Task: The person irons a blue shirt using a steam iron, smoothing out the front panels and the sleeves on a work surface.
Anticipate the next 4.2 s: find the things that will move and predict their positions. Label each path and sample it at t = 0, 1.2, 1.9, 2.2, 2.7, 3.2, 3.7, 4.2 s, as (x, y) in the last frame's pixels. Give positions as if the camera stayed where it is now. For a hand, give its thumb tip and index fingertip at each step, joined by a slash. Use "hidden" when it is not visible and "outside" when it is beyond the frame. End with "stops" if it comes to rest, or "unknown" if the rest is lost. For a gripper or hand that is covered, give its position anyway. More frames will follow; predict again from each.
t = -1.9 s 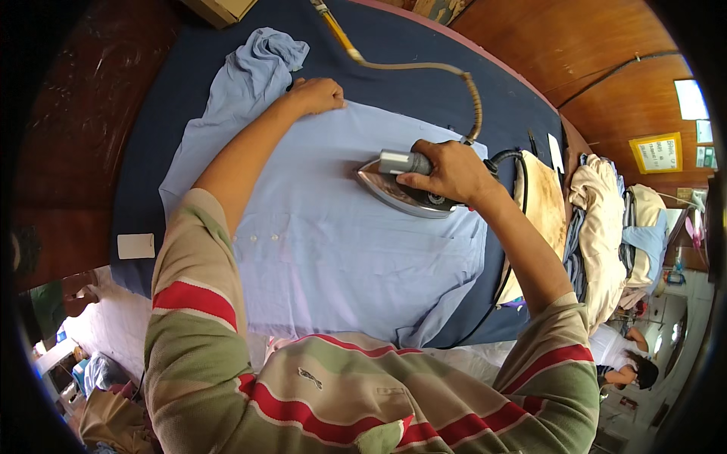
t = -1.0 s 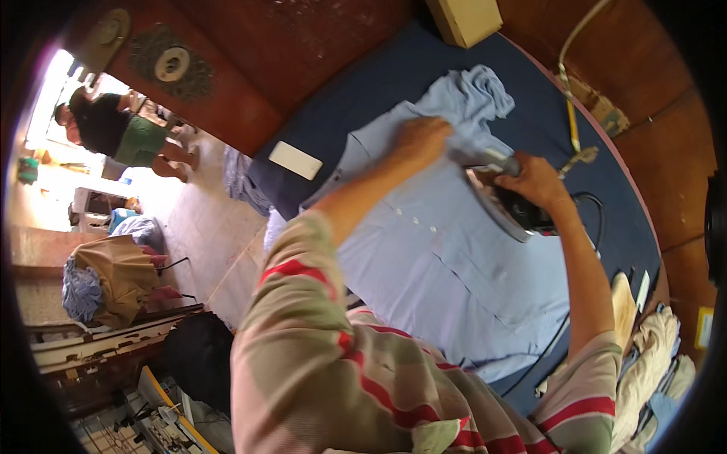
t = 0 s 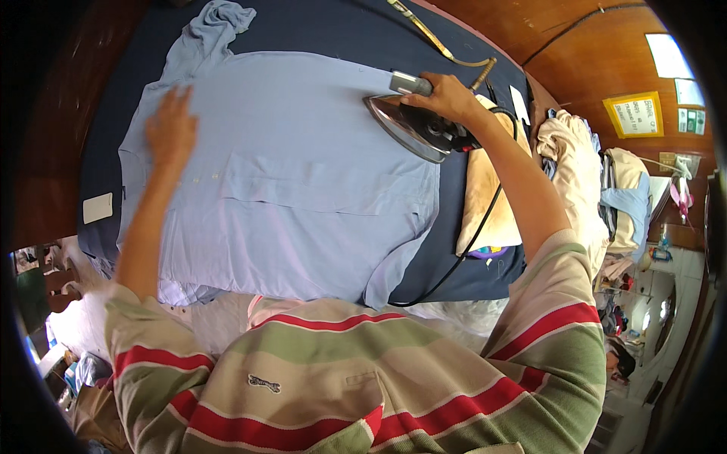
steam iron: (420, 123) (414, 160) (368, 153) (375, 166) (408, 173) (423, 96) (451, 115) (508, 162)
light blue buttoned shirt: (290, 179) (275, 175) (268, 179) (273, 181) (272, 174) (267, 176) (265, 163) (259, 182)
left hand: (188, 118)/(188, 87) (323, 172)/(329, 160) (313, 220)/(317, 212) (314, 218)/(317, 212) (314, 218)/(318, 212) (321, 217)/(323, 211) (330, 214)/(332, 207) (198, 147)/(197, 135)
right hand: (403, 98)/(420, 86) (391, 142)/(407, 127) (345, 146)/(357, 122) (358, 158)/(370, 133) (410, 175)/(410, 153) (406, 66)/(417, 58) (452, 77)/(460, 81) (514, 132)/(522, 128)

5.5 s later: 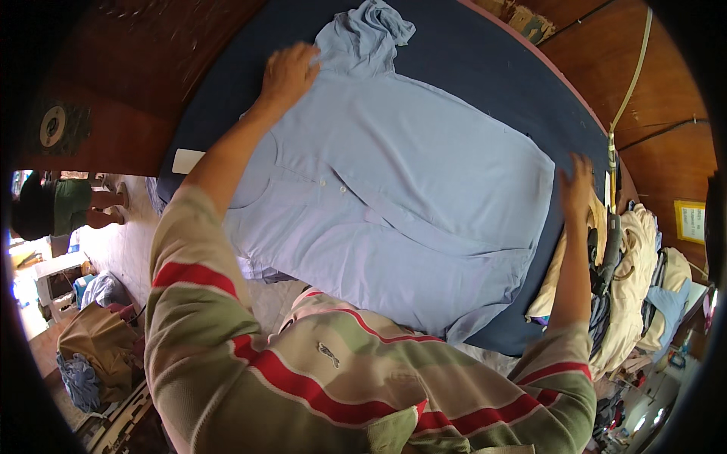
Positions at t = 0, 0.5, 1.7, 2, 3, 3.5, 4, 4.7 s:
steam iron: (602, 255) (589, 254) (345, 99) (303, 119) (296, 122) (324, 137) (395, 161) (592, 268)
light blue buttoned shirt: (389, 204) (389, 204) (389, 204) (389, 204) (407, 198) (413, 196) (392, 196) (392, 196)
left hand: (317, 68)/(316, 53) (310, 112)/(315, 88) (285, 93)/(287, 72) (230, 143)/(222, 128) (234, 203)/(226, 212) (233, 203)/(226, 212) (317, 154)/(311, 127) (313, 119)/(315, 92)
right hand: (564, 168)/(574, 154) (605, 229)/(608, 238) (322, 68)/(355, 59) (271, 106)/(307, 78) (274, 108)/(303, 82) (333, 147)/(339, 120) (390, 169)/(392, 142) (599, 248)/(614, 233)

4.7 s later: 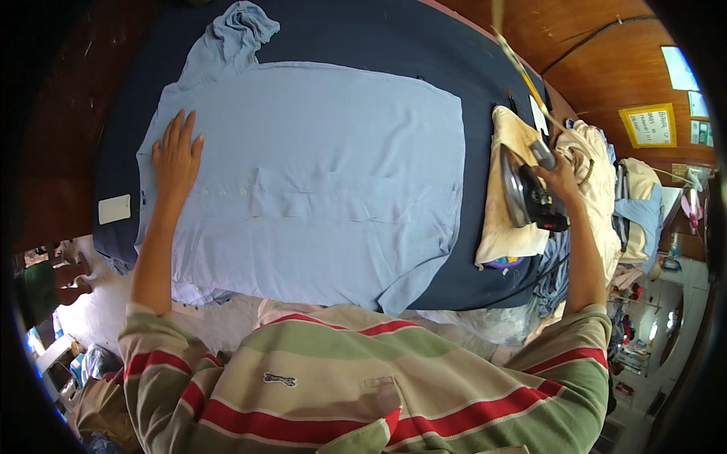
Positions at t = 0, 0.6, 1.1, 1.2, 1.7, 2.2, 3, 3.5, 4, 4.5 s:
steam iron: (532, 191) (537, 173) stops
light blue buttoned shirt: (309, 184) (303, 196) (303, 151) (303, 151) (306, 146) (295, 143) (300, 147) (312, 146) stops
left hand: (196, 138)/(192, 113) (212, 55)/(201, 50) (209, 46)/(192, 25) (225, 135)/(219, 93) (250, 267)/(251, 251) (167, 192)/(155, 196) (157, 112)/(142, 103) outside (234, 22)/(221, 10) (251, 16)/outside
right hand: (535, 168)/(548, 149) (447, 103)/(457, 100) (411, 153)/(398, 127) (412, 227)/(385, 205) (453, 265)/(454, 263) (436, 148)/(445, 126) (443, 108)/(448, 93) (438, 71)/(446, 59) (437, 72)/(447, 60) (449, 65)/(454, 58)

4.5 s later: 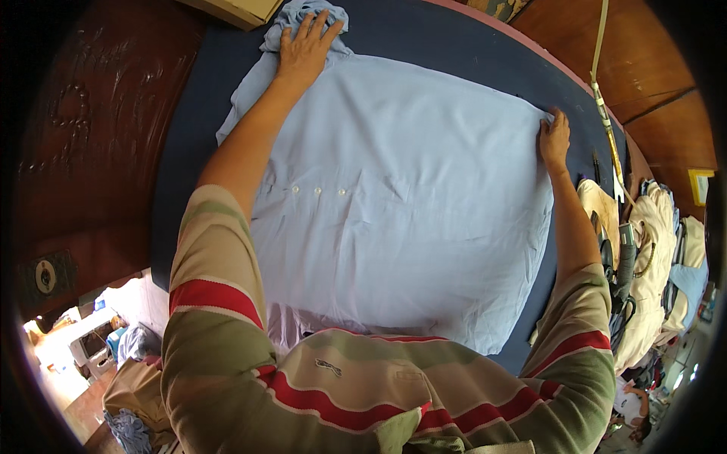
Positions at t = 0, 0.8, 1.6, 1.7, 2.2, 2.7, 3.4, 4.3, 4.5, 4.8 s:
steam iron: (617, 261) (617, 261) (589, 263) (566, 277) (308, 290) (249, 267) (226, 269) (265, 311) (319, 337) (345, 354)
light blue buttoned shirt: (392, 204) (376, 205) (376, 205) (376, 205) (380, 181) (365, 199) (350, 216) (325, 248) (315, 265) (334, 249)
left hand: (321, 44)/(338, 22) (273, 158)/(261, 126) (329, 411)/(312, 418) (236, 272)/(208, 246) (226, 223)/(220, 223) (234, 255)/(222, 253) (230, 258)/(218, 257) (228, 274)/(218, 276) (254, 296)/(243, 294) (298, 327)/(299, 323)
right hand: (542, 120)/(549, 111) (555, 215)/(573, 192) (602, 248)/(615, 231) (577, 258)/(594, 231) (285, 263)/(315, 232) (217, 238)/(249, 213) (200, 248)/(223, 222) (249, 296)/(265, 261) (309, 327)/(328, 297) (335, 353)/(352, 327)

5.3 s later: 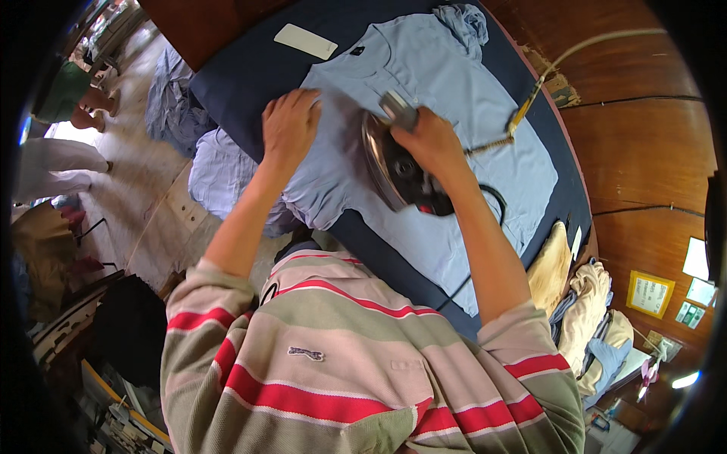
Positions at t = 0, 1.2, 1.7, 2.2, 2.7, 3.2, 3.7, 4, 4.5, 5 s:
steam iron: (403, 161) (466, 194) (437, 211) (396, 218) (492, 237) (511, 257) (460, 247) (449, 280) (494, 257) (501, 294)
light blue buttoned shirt: (429, 142) (429, 142) (429, 142) (430, 155) (428, 168) stops
left hand: (318, 111)/(316, 95) (391, 271)/(408, 244) (354, 247)/(367, 225) (316, 205)/(321, 194) (443, 291)/(460, 282) (463, 314)/(468, 308) (456, 332)/(457, 328) (402, 317)/(412, 313) (384, 202)/(389, 175) (375, 205)/(380, 175)
right hand: (396, 128)/(416, 123) (471, 173)/(474, 159) (435, 207)/(437, 186) (386, 206)/(396, 187) (499, 220)/(507, 203) (519, 234)/(527, 229) (446, 234)/(459, 224) (426, 279)/(438, 261) (508, 226)/(511, 235) (530, 270)/(522, 282)

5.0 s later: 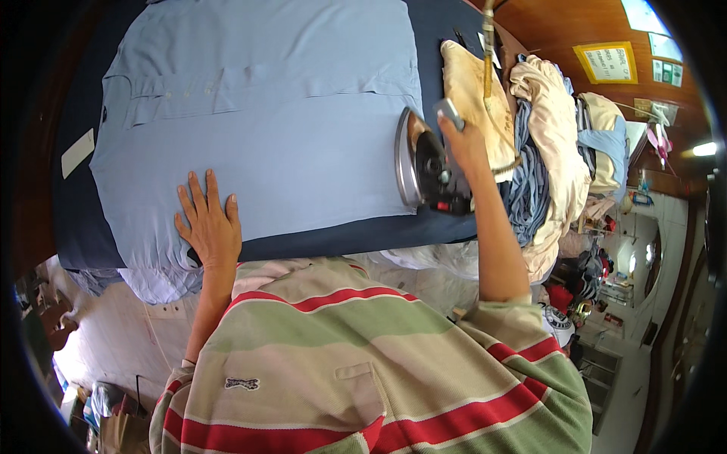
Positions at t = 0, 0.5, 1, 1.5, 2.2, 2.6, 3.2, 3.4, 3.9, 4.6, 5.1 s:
steam iron: (429, 162) (417, 144) (355, 122) (207, 131) (159, 136) (404, 134) (435, 177) (449, 168) (498, 126) (499, 119) (499, 119)
light blue buttoned shirt: (261, 113) (261, 113) (261, 113) (238, 99) (270, 96) (263, 109) (272, 109) (272, 109) (272, 109) (271, 115) (272, 117)
left hand: (229, 196)/(208, 171) (231, 197)/(211, 171) (180, 147)/(176, 131) (157, 127)/(151, 98) (125, 140)/(125, 130) (142, 132)/(140, 112) (311, 189)/(320, 178) (363, 210)/(371, 199) (172, 126)/(169, 111) (244, 235)/(239, 223) (269, 237)/(264, 232)
right hand: (440, 116)/(446, 133) (418, 102)/(432, 110) (343, 95)/(358, 86) (196, 109)/(217, 86) (134, 120)/(144, 104) (388, 99)/(399, 95) (432, 149)/(441, 143) (456, 138)/(460, 129) (505, 99)/(511, 94) (409, 194)/(419, 198) (411, 207)/(418, 210)

